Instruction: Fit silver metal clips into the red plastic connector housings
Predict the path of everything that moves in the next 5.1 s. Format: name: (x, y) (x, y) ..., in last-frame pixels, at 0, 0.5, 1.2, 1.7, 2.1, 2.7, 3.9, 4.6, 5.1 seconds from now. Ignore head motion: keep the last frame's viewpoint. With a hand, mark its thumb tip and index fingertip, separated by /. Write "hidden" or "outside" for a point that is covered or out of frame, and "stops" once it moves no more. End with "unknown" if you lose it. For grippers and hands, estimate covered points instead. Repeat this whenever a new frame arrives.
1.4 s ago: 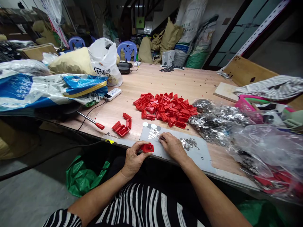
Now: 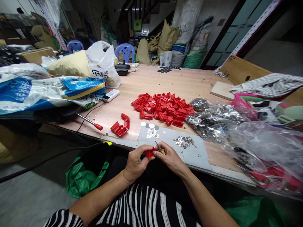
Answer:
red plastic connector housing: (150, 153) (152, 159) (144, 146) (143, 143) (147, 146) (148, 145) (148, 148) (145, 143) (146, 142)
small yellow-handled screwdriver: (160, 149) (163, 155) (168, 129) (166, 135) (159, 145) (158, 149) (157, 153) (158, 148) (154, 148)
left hand: (153, 157)/(153, 148) (156, 165)/(154, 154) (148, 150)/(145, 142) (145, 146)/(144, 136) (150, 150)/(150, 138) (150, 148)/(148, 135) (151, 149)/(151, 138) (150, 149)/(147, 139) (149, 148)/(152, 138)
right hand: (153, 151)/(156, 151) (157, 158)/(158, 155) (165, 131)/(166, 132) (160, 135)/(160, 136) (152, 145)/(154, 147) (156, 151)/(153, 149) (156, 154)/(152, 156) (158, 150)/(153, 145) (155, 149)/(151, 148)

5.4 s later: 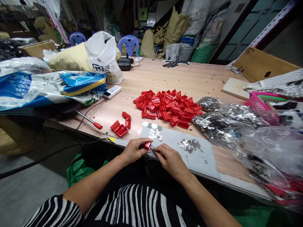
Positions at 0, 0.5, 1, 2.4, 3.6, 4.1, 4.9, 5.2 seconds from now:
red plastic connector housing: (147, 145) (146, 146) (149, 152) (137, 138) (128, 134) stops
red plastic connector housing: (174, 121) (174, 121) (174, 121) (174, 121) (153, 157) (154, 156) (152, 152) (152, 153)
small yellow-handled screwdriver: (154, 150) (155, 148) hidden (173, 135) (203, 152) (183, 143) (178, 151) (174, 154)
left hand: (150, 151)/(154, 141) (150, 151)/(152, 143) (148, 146)/(145, 149) (139, 139)/(140, 139) (159, 158)/(154, 148) (159, 159)/(157, 145) (158, 159)/(153, 146) (157, 159)/(154, 146)
right hand: (157, 152)/(152, 151) (156, 151)/(152, 147) (159, 157)/(153, 144) (171, 135)/(169, 133) (198, 149)/(197, 149) (181, 144)/(181, 145) (176, 149)/(174, 148) (168, 154)/(167, 155)

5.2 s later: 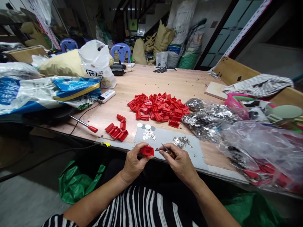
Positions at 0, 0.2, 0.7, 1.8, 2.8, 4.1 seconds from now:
red plastic connector housing: (147, 151) (148, 152) (149, 153) (150, 157) (152, 161) (145, 149)
small yellow-handled screwdriver: (167, 149) (161, 153) (161, 149) (161, 152) (162, 153) (160, 139)
left hand: (152, 156)/(148, 145) (151, 158)/(150, 146) (146, 147)/(153, 143) (149, 150)/(155, 147) (152, 150)/(157, 148) (148, 153)/(144, 144)
right hand: (161, 150)/(160, 151) (158, 153)/(155, 154) (159, 149)/(156, 149) (157, 154)/(155, 158) (155, 155)/(159, 156) (158, 141)/(157, 141)

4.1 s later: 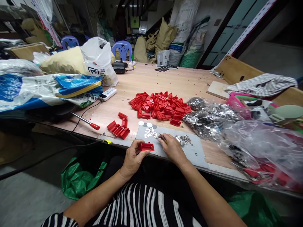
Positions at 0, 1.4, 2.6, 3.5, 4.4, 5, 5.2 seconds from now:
small yellow-handled screwdriver: (162, 137) (158, 152) (152, 147) (151, 147) hidden hidden hidden
left hand: (150, 151)/(146, 142) (149, 147)/(150, 138) (147, 147)/(150, 137) (147, 147)/(149, 138) (143, 141)/(141, 144) (141, 142)/(144, 142) (141, 141)/(145, 142)
right hand: (160, 139)/(159, 139) (155, 154)/(152, 156) (154, 148)/(149, 147) (152, 148)/(149, 148) (152, 150)/(146, 140) (151, 148)/(144, 141) (152, 149)/(145, 143)

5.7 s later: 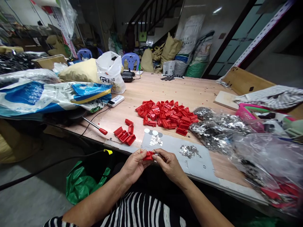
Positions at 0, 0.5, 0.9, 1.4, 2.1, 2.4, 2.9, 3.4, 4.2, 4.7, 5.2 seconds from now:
red plastic connector housing: (149, 156) (135, 138) (136, 139) stops
red plastic connector housing: (152, 124) (152, 124) (151, 125) (148, 156) (150, 153) (151, 153) (151, 152) (153, 155) (156, 156) stops
small yellow-handled screwdriver: (159, 155) (158, 155) (157, 154) (157, 154) (163, 143) (163, 142) (166, 147) (192, 154) (175, 160) (168, 159) (168, 159)
left hand: (148, 151)/(147, 153) (140, 145)/(141, 140) (140, 149)/(143, 141) (151, 153)/(151, 148) (148, 151)/(151, 143) (149, 151)/(152, 145) (152, 151)/(150, 145) (153, 154)/(151, 148) (160, 161)/(156, 152) (160, 163)/(159, 152) (160, 163)/(158, 151)
right hand: (153, 156)/(149, 154) (155, 129)/(153, 123) (154, 125)/(152, 123) (152, 154)/(152, 158) (162, 144)/(164, 145) (162, 144)/(163, 145) (165, 146)/(163, 145) (187, 153)/(186, 153) (170, 159)/(169, 161) (164, 159)/(161, 160) (164, 158)/(160, 160)

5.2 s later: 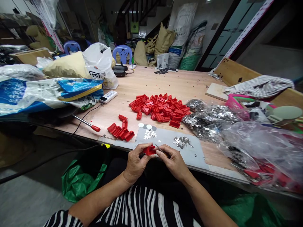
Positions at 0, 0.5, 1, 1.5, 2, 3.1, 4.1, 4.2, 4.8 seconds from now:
red plastic connector housing: (150, 151) (152, 156) (154, 159) (146, 149) (146, 147) (154, 155) (152, 154) (153, 154) (152, 151)
small yellow-handled screwdriver: (161, 151) (162, 150) (163, 156) (163, 138) (164, 136) (160, 146) (164, 149) (163, 149) (166, 146)
left hand: (154, 155)/(151, 144) (156, 161)/(156, 149) (157, 164)/(156, 154) (151, 152)/(147, 145) (151, 150)/(147, 143) (154, 152)/(155, 155) (154, 157)/(157, 149) (154, 157)/(158, 149) (156, 156)/(153, 147)
right hand: (157, 151)/(154, 152) (155, 153)/(160, 154) (159, 161)/(159, 159) (162, 139)/(162, 140) (162, 139)/(161, 139) (155, 149)/(156, 150) (157, 149)/(158, 151) (157, 149)/(157, 149) (161, 148)/(160, 147)

